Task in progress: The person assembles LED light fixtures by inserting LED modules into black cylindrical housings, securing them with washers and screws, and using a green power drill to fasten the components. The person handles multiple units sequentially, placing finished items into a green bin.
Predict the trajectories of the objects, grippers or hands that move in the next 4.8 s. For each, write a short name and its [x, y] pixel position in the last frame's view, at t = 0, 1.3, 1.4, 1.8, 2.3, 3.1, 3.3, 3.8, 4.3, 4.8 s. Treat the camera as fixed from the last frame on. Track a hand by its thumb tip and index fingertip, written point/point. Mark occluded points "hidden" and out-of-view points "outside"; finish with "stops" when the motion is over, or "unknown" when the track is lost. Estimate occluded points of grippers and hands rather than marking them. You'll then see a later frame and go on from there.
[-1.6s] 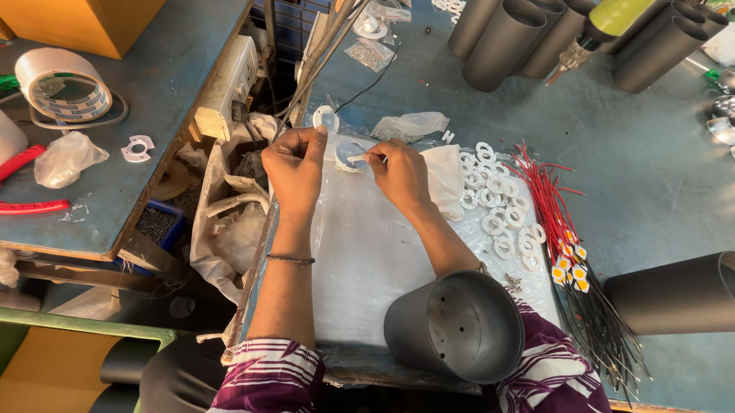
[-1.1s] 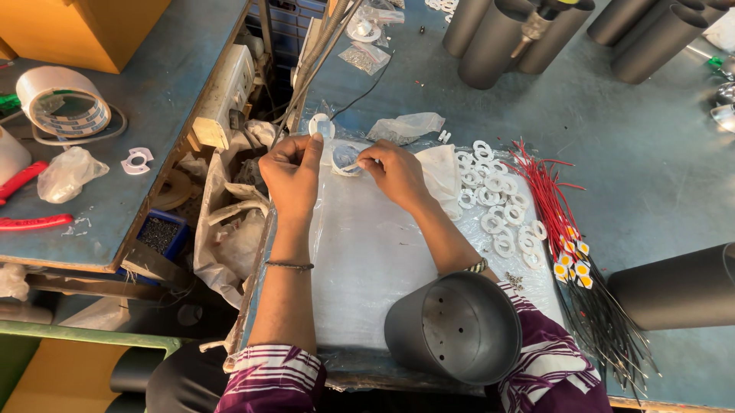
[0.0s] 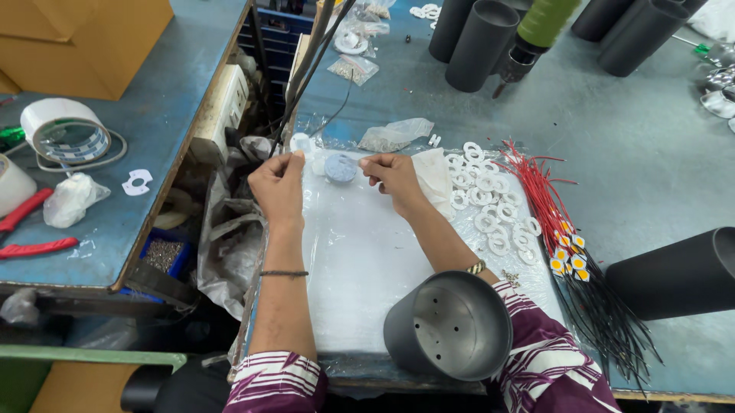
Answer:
white round LED module with red and black wires: [302, 145] [323, 154] [325, 154] [327, 154] [329, 152] [333, 153] [336, 154] [306, 139] stops
thin paste applicator stick: [355, 162] [354, 148] [355, 149] [349, 149] [342, 153] [354, 147] [354, 148] [364, 152] [343, 163] [353, 162]
left hand: [301, 154]/[301, 160] [323, 162]/[323, 163] [329, 162]/[328, 164] [332, 161]/[335, 165] [323, 159]/[328, 160] [329, 158]/[331, 164] [331, 159]/[333, 165] [303, 147]/[305, 147] [303, 144]/[308, 145] [307, 146]/[311, 147]
right hand: [361, 163]/[360, 166] [371, 150]/[367, 146] [368, 151]/[364, 146] [361, 157]/[357, 147] [354, 165]/[347, 157] [366, 155]/[361, 150] [364, 156]/[362, 149] [367, 155]/[367, 151] [353, 163]/[348, 159] [361, 160]/[357, 158]

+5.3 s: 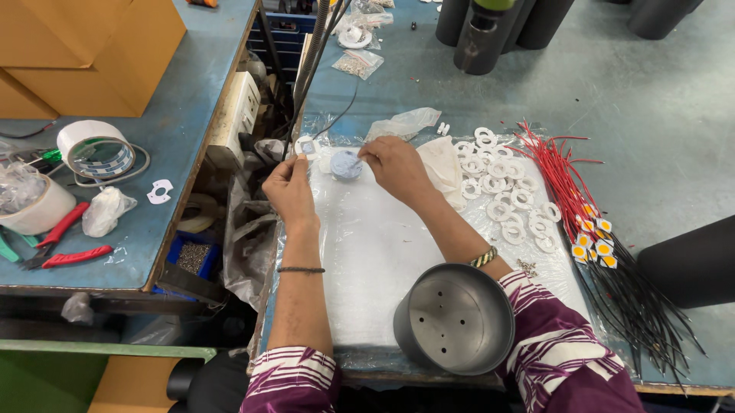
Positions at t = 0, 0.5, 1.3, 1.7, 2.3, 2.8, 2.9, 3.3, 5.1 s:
white round LED module with red and black wires: [307, 148] [317, 135] [447, 297] [490, 361] [479, 325] [481, 337] [482, 357] [479, 385] [472, 376]
thin paste applicator stick: [357, 162] [339, 119] hidden hidden hidden hidden hidden hidden hidden
left hand: [302, 155]/[308, 154] [309, 148]/[312, 147] [427, 305]/[426, 291] [460, 388]/[458, 372] outside/[402, 353] [455, 387]/[453, 375] outside/[462, 408] outside outside
right hand: [364, 156]/[363, 156] [353, 120]/[351, 111] [481, 302]/[463, 294] [543, 346]/[508, 362] outside/[518, 352] [531, 408]/[524, 362] [532, 383]/[528, 370] [552, 399]/[539, 388] [615, 377]/[584, 345]

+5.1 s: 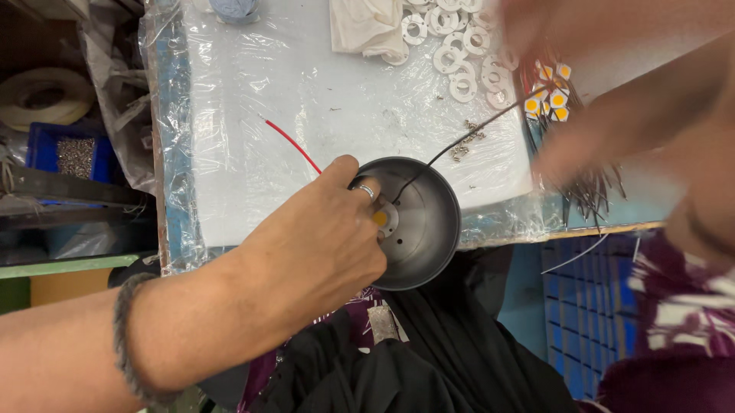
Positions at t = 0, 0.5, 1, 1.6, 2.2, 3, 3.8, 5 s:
green electric screwdriver: hidden hidden hidden [726, 92] [723, 88] [699, 89] [705, 97] [670, 107]
left hand: [339, 270]/[314, 271] [328, 269]/[302, 271] [329, 272]/[299, 278] [317, 277]/[292, 283] [310, 281]/[286, 283] [321, 272]/[296, 278] [329, 268]/[302, 276] [337, 289]/[310, 281]

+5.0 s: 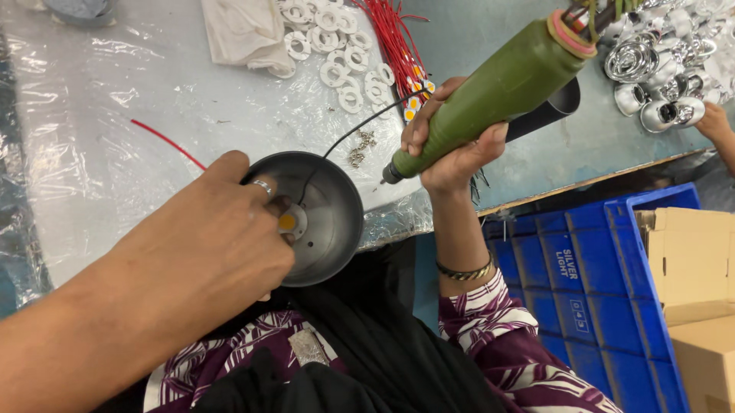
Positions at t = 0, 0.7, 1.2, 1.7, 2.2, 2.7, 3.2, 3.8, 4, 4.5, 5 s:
white round LED module with red and black wires: [288, 223] [272, 228] [268, 220] [297, 190] stops
green electric screwdriver: [494, 94] [523, 89] [640, 96] outside outside outside outside [498, 31] [492, 80] [556, 66] [527, 38]
white wiping cloth: [246, 32] [246, 32] [246, 32] [255, 17] [281, 35] outside [268, 22] [274, 30] stops
left hand: [255, 282]/[223, 279] [233, 302]/[202, 275] [223, 267]/[252, 237] [267, 22]/outside [276, 28]/outside outside outside [333, 160]/[347, 153] [334, 163]/[351, 153] [333, 163]/[341, 145] [344, 159]/[345, 151]
right hand: [513, 133]/[442, 102] [535, 116]/[490, 79] [711, 142]/[571, 93] unknown

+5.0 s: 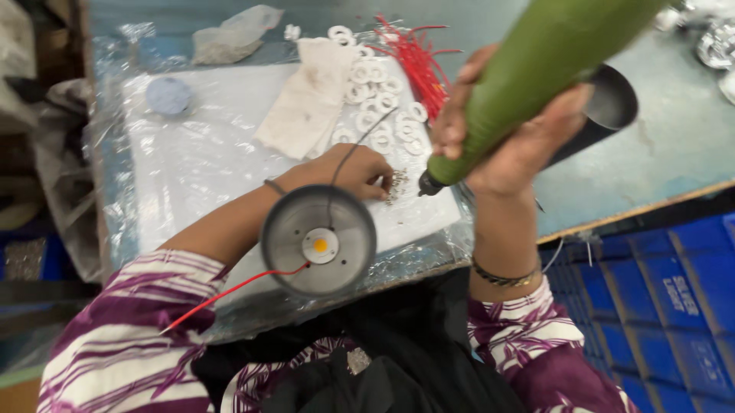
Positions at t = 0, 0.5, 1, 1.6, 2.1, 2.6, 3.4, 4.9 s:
white round LED module with red and black wires: [320, 245] [320, 245] [320, 245] [320, 245] [320, 245] [320, 245] [326, 236] [332, 229]
green electric screwdriver: [528, 75] [544, 55] [601, 91] [648, 158] [541, 100] [533, 135] [476, 150] [491, 143]
small metal screw: hidden hidden hidden [308, 250] [307, 239] [330, 236] [311, 224] hidden
left hand: [381, 199]/[384, 191] [382, 193]/[385, 185] [274, 81]/[276, 99] [320, 265]/[296, 253] [315, 257]/[299, 236] [256, 326]/[295, 260] [259, 325]/[251, 273] [272, 325]/[268, 260]
right hand: [595, 102]/[468, 91] [666, 72]/[501, 72] [661, 95]/[599, 102] outside/[678, 61] outside/[502, 72] [683, 151]/[512, 77] [520, 129]/[449, 124] [669, 164]/[440, 142]

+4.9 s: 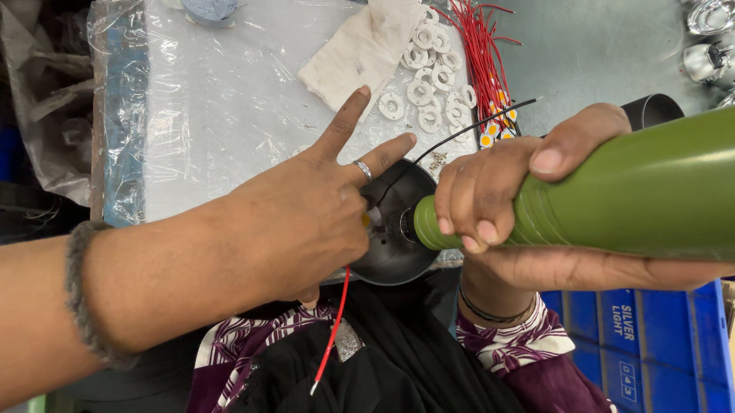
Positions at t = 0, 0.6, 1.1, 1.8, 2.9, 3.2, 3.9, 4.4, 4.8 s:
green electric screwdriver: [597, 195] [601, 191] [674, 188] [705, 170] [576, 164] [570, 168] [598, 185] [568, 175] [575, 175]
left hand: [297, 306]/[302, 238] [300, 295]/[306, 227] [361, 229]/[385, 210] [386, 237]/[382, 214] [330, 301]/[304, 253] [310, 328]/[298, 251] [316, 327]/[297, 250] stops
right hand: outside/[548, 181] outside/[557, 178] outside/[704, 138] outside outside/[525, 151] outside/[518, 158] outside/[563, 159] [734, 262]/[518, 163] outside/[529, 160]

